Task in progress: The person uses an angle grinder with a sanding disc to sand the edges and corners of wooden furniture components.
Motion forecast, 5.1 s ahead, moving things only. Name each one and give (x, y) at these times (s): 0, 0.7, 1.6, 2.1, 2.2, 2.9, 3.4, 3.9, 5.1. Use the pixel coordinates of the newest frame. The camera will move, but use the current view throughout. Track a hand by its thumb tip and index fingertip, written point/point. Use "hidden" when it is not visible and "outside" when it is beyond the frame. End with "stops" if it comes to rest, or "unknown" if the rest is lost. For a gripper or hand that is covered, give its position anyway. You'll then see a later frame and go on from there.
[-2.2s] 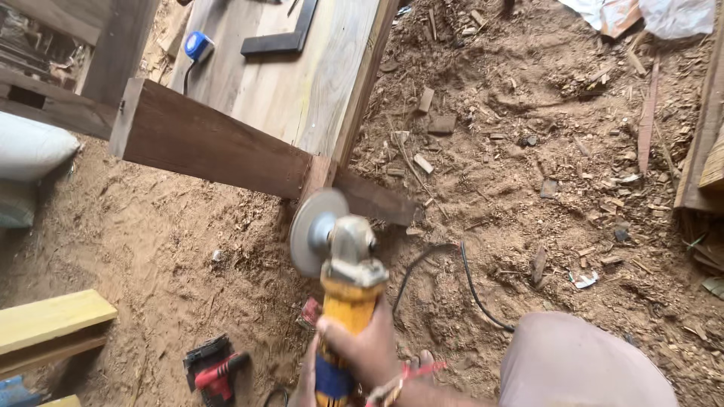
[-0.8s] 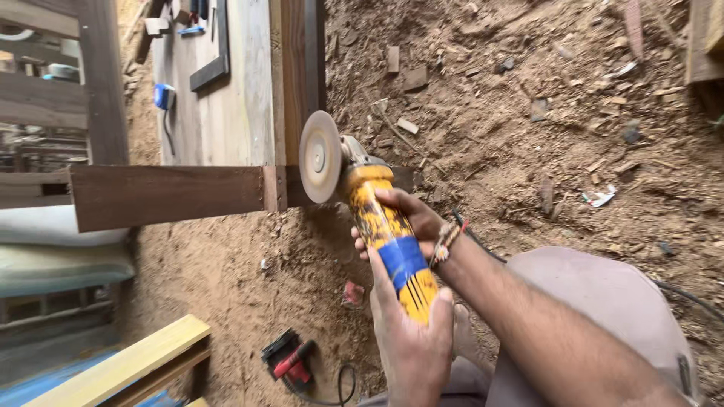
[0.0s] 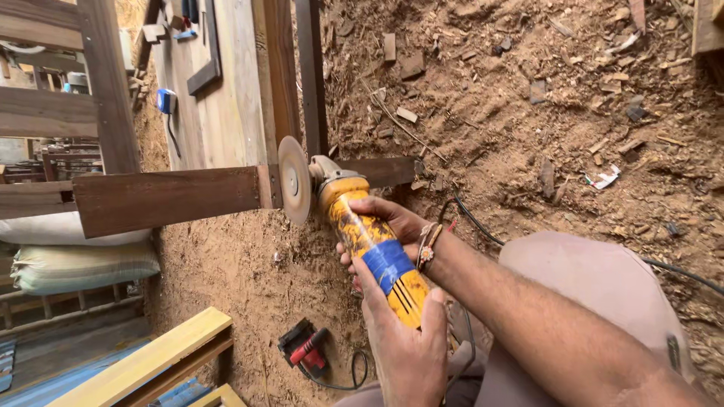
yellow angle grinder with sanding disc: (360, 226) (390, 257) (341, 183) (354, 200) (355, 204) (369, 202) (338, 136) (315, 92) (275, 366)
left hand: (437, 298)/(355, 259) (167, 338)/(126, 329) (135, 295)/(127, 295) (157, 298)/(151, 301) (156, 306)/(153, 305) (171, 320)/(169, 323) (187, 359)/(182, 353) (157, 362)/(146, 362) outside
right hand: (358, 203)/(340, 236) (393, 228)/(363, 253) (336, 165)/(325, 196) (346, 186)/(342, 213) (345, 192)/(344, 219) (359, 191)/(359, 217) (330, 122)/(323, 161) (308, 59)/(309, 114) (264, 400)/(287, 346)

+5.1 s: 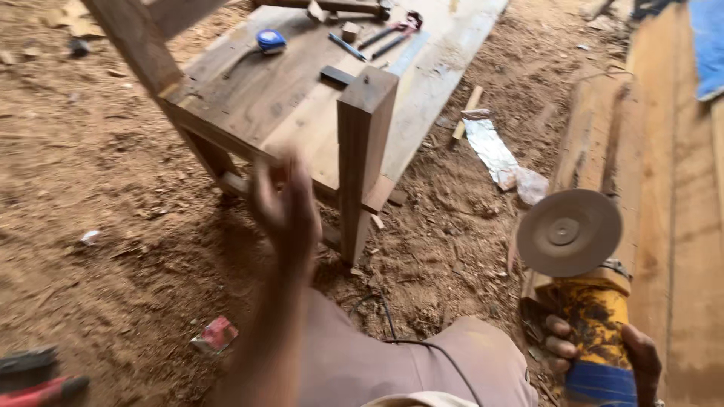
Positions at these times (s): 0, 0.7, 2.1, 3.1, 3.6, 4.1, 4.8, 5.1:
yellow angle grinder with sanding disc: (588, 311) (432, 275) (377, 273) (383, 275) (371, 266) (386, 283) (458, 260) (441, 279)
left hand: (306, 147)/(303, 147) (408, 46)/(384, 82) (415, 103)/(408, 110) (395, 93)/(390, 114) (405, 87)/(398, 112) (444, 109)/(421, 127) (451, 121)/(423, 138) (453, 112)/(425, 131)
right hand: (630, 332)/(558, 301) (439, 272)/(412, 271) (385, 258)/(376, 259) (386, 269)/(383, 265) (377, 255)/(382, 250) (390, 279)/(394, 269) (451, 248)/(450, 250) (433, 269)/(435, 265)

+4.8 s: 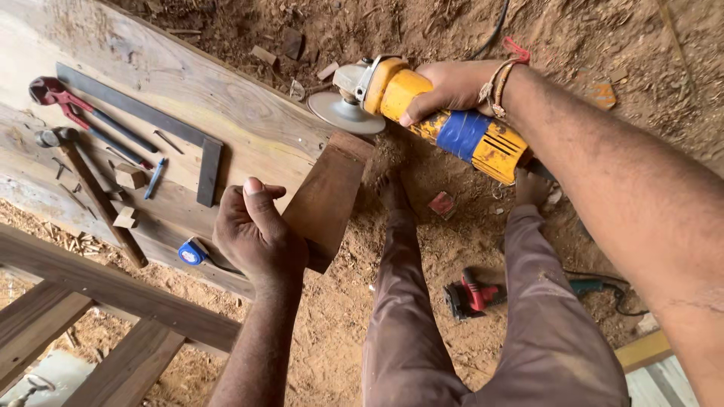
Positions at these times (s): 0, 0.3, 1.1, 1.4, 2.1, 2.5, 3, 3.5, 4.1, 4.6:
yellow angle grinder with sanding disc: (421, 107) (445, 126) (456, 179) (456, 195) (474, 197) (451, 198) (417, 221) (419, 223) (435, 199) (482, 180)
left hand: (248, 180)/(276, 199) (236, 180)/(266, 199) (211, 188)/(238, 199) (216, 186)/(241, 199) (236, 182)/(263, 201) (233, 184)/(260, 203) (228, 192)/(253, 211) (224, 199)/(251, 217) (237, 199)/(263, 218) (481, 282)/(414, 249)
right hand: (406, 124)/(408, 111) (433, 144)/(428, 129) (448, 185)/(434, 163) (443, 197)/(432, 174) (462, 201)/(454, 182) (438, 202)/(429, 178) (413, 222)/(403, 208) (413, 225)/(405, 211) (426, 201)/(419, 179) (471, 185)/(456, 168)

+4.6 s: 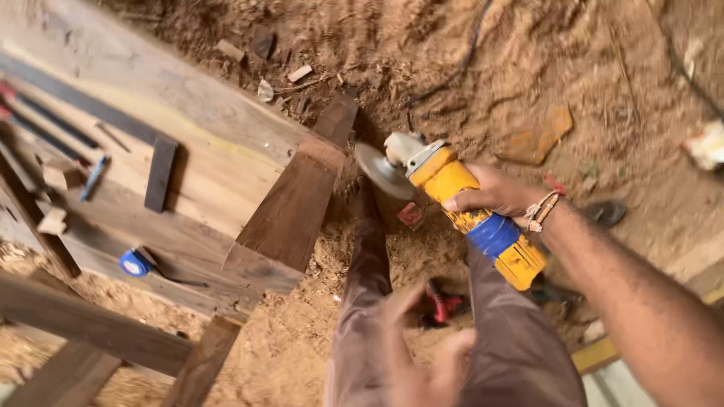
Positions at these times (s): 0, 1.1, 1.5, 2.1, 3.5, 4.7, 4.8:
yellow angle grinder with sanding disc: (462, 201) (446, 263) (440, 170) (439, 230) (441, 142) (485, 181) (496, 194)
left hand: (450, 308)/(386, 271) (479, 326)/(413, 272) (522, 199)/(434, 201) (497, 285)/(416, 251) (527, 164)/(428, 168) (575, 210)/(473, 196) (583, 236)/(481, 214)
right hand: (449, 207)/(437, 188) (436, 269)/(432, 252) (429, 181)/(428, 171) (436, 235)/(432, 222) (418, 140)/(410, 141) (462, 178)/(453, 173) (475, 191)/(464, 187)

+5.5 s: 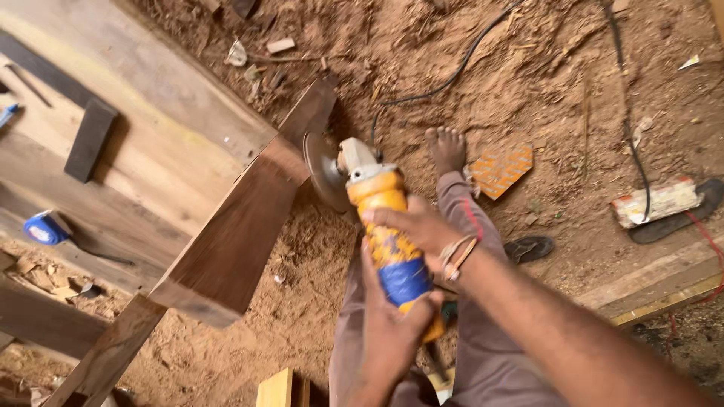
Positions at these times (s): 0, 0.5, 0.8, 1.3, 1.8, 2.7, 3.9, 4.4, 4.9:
yellow angle grinder with sanding disc: (385, 228) (365, 284) (362, 265) (331, 292) (299, 302) (329, 295) (407, 245) (377, 247) (318, 288)
left hand: (436, 298)/(364, 243) (407, 353)/(345, 284) (396, 342)/(336, 273) (341, 374)/(297, 293) (304, 378)/(277, 295) (349, 379)/(303, 298) (465, 301)/(393, 256) (426, 313)/(357, 259) (336, 357)/(291, 281)
right hand: (369, 219)/(365, 214) (359, 267)/(354, 268) (357, 252)/(351, 252) (331, 279)/(319, 280) (299, 282)/(299, 270) (321, 280)/(320, 278) (383, 231)/(385, 220) (358, 232)/(357, 232) (319, 264)/(312, 260)

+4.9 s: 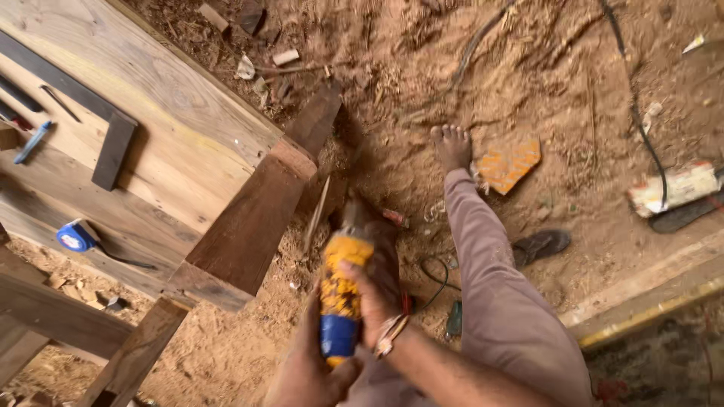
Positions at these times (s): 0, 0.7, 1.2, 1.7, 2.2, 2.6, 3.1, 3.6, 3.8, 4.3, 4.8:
yellow angle grinder with sanding disc: (343, 285) (326, 183) (257, 140) (281, 168) (344, 227) (402, 263) (513, 296) (512, 261) (458, 256) (383, 225) (292, 123)
left hand: (361, 353)/(316, 278) (384, 244)/(313, 204) (299, 189)/(253, 167) (316, 231)/(270, 197) (387, 297)/(325, 250) (455, 331)/(383, 278) (544, 385)/(467, 316) (167, 230)/(198, 230) (175, 240)/(204, 246) (169, 242)/(189, 246) (168, 238)/(187, 240)
right hand: (344, 261)/(335, 258) (314, 172)/(319, 170) (248, 125)/(261, 129) (276, 151)/(289, 154) (339, 212)/(345, 212) (393, 247)/(393, 245) (506, 286)/(491, 278) (505, 265)/(492, 245) (446, 254)/(440, 234) (371, 229)/(368, 209) (273, 130)/(281, 116)

